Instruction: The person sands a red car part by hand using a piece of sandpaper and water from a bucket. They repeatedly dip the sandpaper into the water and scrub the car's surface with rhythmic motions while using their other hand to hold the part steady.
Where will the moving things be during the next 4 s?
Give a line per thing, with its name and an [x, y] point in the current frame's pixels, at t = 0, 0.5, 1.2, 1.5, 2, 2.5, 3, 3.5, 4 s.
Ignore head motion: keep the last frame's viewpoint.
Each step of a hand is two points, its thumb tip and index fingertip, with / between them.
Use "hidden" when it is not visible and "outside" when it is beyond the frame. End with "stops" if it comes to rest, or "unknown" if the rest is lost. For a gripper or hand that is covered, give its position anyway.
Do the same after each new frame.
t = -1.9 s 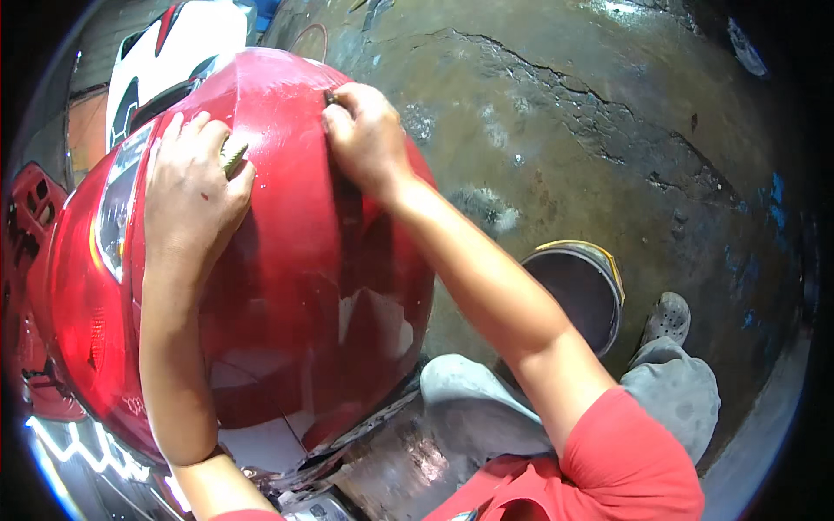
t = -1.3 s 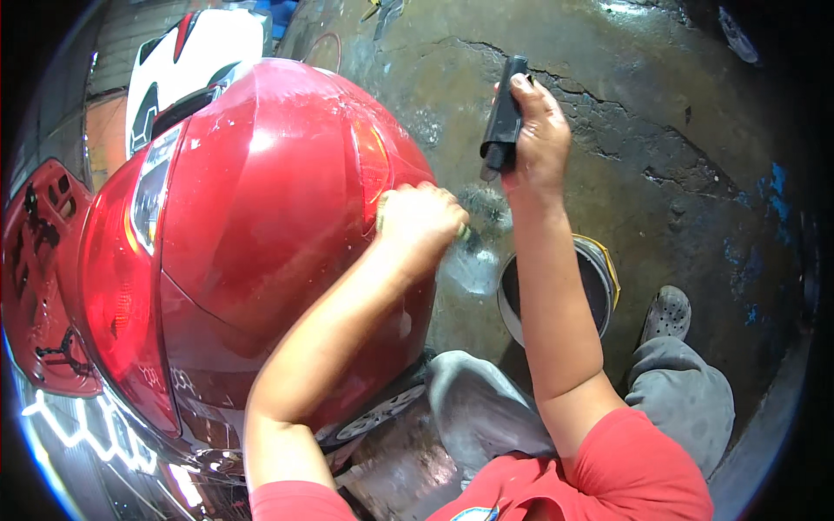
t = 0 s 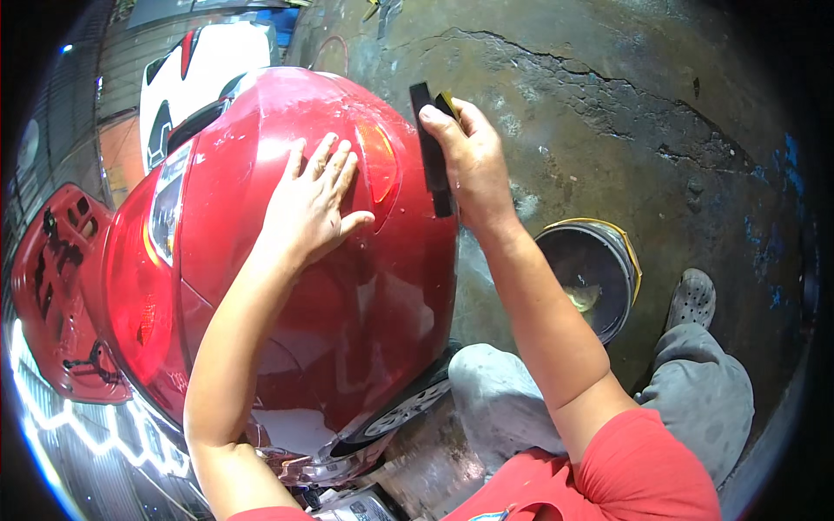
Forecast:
black sanding block: [433, 147] [411, 194] [341, 211] [338, 246] [326, 180] [322, 202] [426, 186] [381, 218] [365, 209]
left hand: [371, 215]/[349, 153] [356, 263]/[339, 196] [289, 236]/[279, 164] [288, 237]/[278, 164] unknown
right hand: [426, 113]/[423, 109] [398, 180]/[416, 156] [333, 220]/[344, 181] [327, 244]/[333, 207] [320, 198]/[324, 163] [319, 220]/[318, 188] [407, 167]/[437, 143] [371, 237]/[387, 194] [359, 233]/[358, 193]

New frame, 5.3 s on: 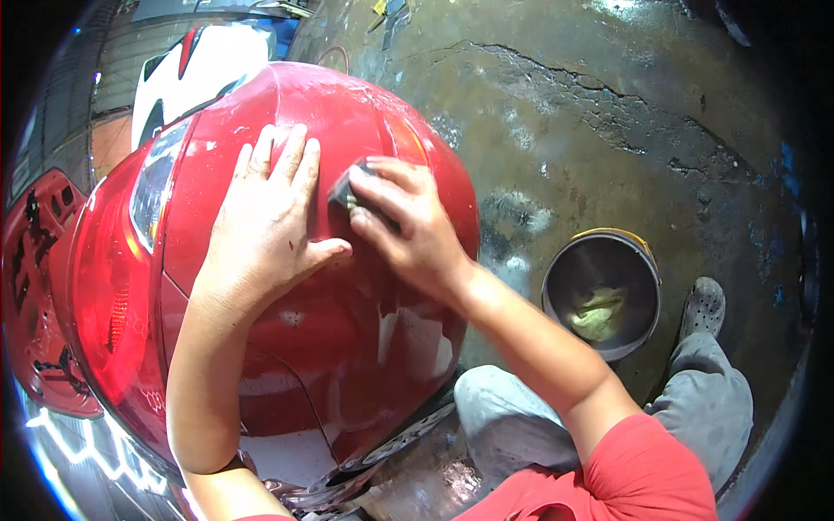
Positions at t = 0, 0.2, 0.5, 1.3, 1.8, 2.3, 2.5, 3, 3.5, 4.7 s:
black sanding block: [358, 193] [366, 175] [369, 184] [380, 220] [367, 136] [352, 165] [364, 117] [346, 158] [376, 132] [521, 157]
right hand: [358, 226]/[354, 186] [366, 196]/[363, 157] [370, 202]/[367, 165] [377, 231]/[370, 194] [357, 154]/[366, 123] [346, 177]/[362, 146] [351, 134]/[369, 111] [337, 171]/[360, 140] [363, 140]/[381, 116] [507, 145]/[518, 118]

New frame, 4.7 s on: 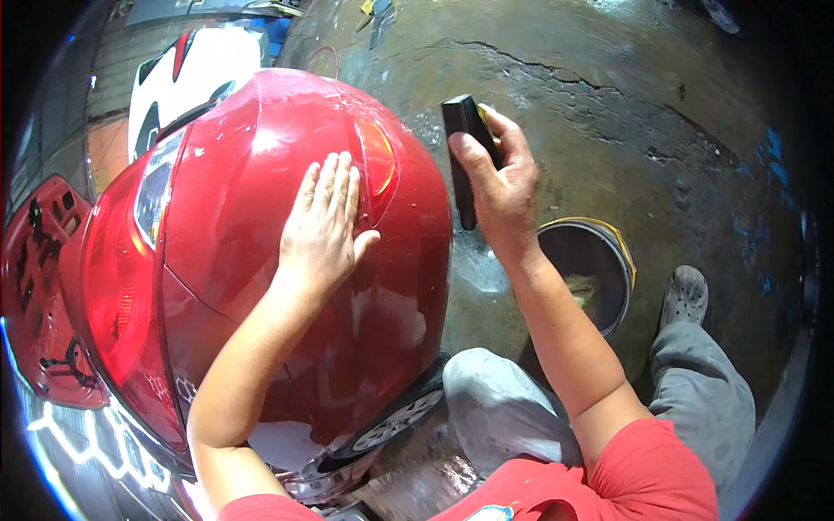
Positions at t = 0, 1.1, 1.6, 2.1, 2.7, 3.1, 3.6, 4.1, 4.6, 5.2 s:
black sanding block: [468, 154] [439, 148] [344, 219] [332, 142] [325, 212] [334, 203] [356, 190] [357, 196] [336, 250] [338, 239]
left hand: [372, 232]/[347, 166] [425, 266]/[443, 252] [275, 186]/[281, 159] [294, 243]/[291, 145] unknown
right hand: [451, 144]/[467, 117] [408, 159]/[421, 131] [329, 228]/[346, 191] [320, 174]/[337, 139] [314, 220]/[330, 183] [330, 221]/[340, 183] [349, 211]/[358, 180] [352, 213]/[364, 185] [330, 255]/[346, 223] [330, 239]/[355, 209]

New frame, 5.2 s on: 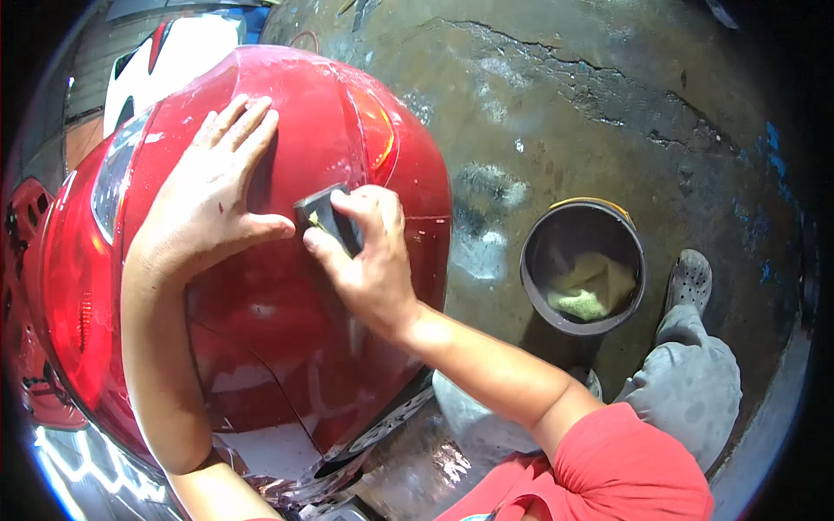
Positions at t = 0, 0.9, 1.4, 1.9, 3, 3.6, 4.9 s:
black sanding block: [330, 221] [349, 180] [342, 176] [346, 180] [352, 182] [385, 149] hidden
right hand: [320, 222]/[350, 185] [329, 184]/[357, 153] [321, 199]/[347, 164] [326, 203]/[350, 169] [334, 196]/[359, 164] [364, 166]/[389, 137] [573, 245]/[580, 249]

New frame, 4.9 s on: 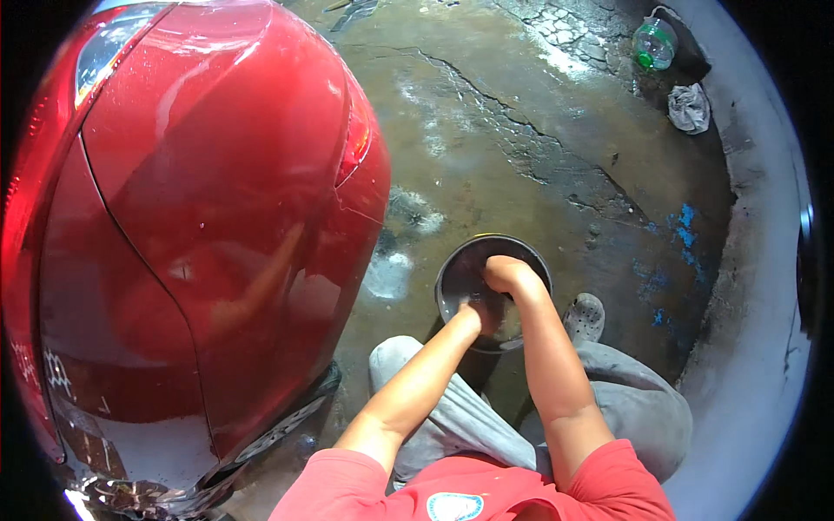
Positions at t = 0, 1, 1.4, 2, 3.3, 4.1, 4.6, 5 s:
black sanding block: hidden [516, 263] [535, 212] [501, 177] [458, 198] [528, 159] [466, 189] [463, 190]
black sandpaper sheet: hidden [507, 252] [515, 187] [491, 162] [456, 193] [444, 183] [466, 175] [464, 172]
left hand: [493, 318]/[495, 307] [476, 212]/[483, 210] [487, 228]/[502, 214] [417, 314]/[416, 317] [477, 313]/[471, 311] [401, 195]/[405, 210] [429, 183]/[443, 182] [428, 183]/[445, 182]
right hand: [484, 277]/[490, 282] [504, 264]/[512, 250] [547, 170]/[513, 180] [499, 146]/[482, 158] [460, 184]/[457, 190] [512, 148]/[508, 139] [471, 214]/[485, 162] [464, 219]/[475, 166]

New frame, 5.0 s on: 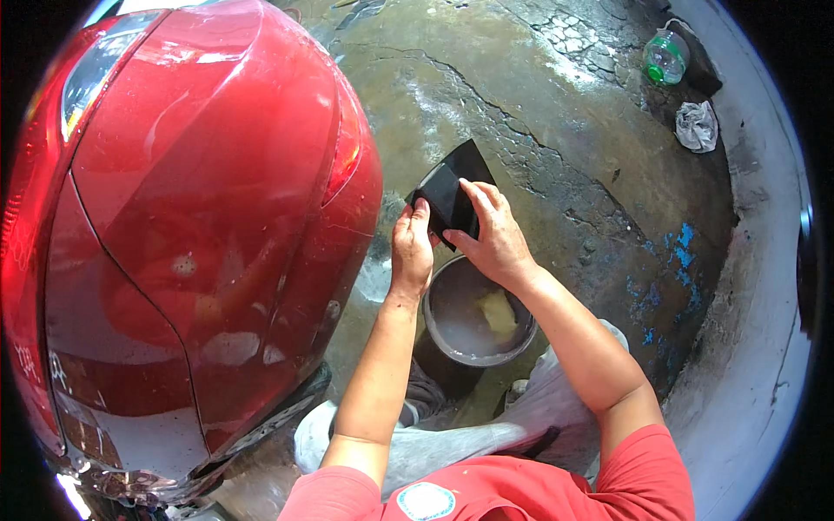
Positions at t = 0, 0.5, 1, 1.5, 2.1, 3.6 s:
black sanding block: [450, 206] [440, 220] [437, 224] [393, 211] [310, 189] [307, 202]
black sandpaper sheet: [452, 188] [440, 203] [428, 215] [384, 201] [303, 180] [303, 189]
left hand: [415, 197]/[432, 197] [420, 209]/[426, 199] [430, 221]/[428, 233] [444, 278]/[431, 275] [436, 278]/[427, 277] [440, 285]/[434, 281]
right hand: [450, 235]/[463, 182] [454, 217]/[474, 166] [443, 247]/[451, 198] [466, 323]/[475, 306] [299, 216]/[327, 164] [291, 227]/[317, 178]

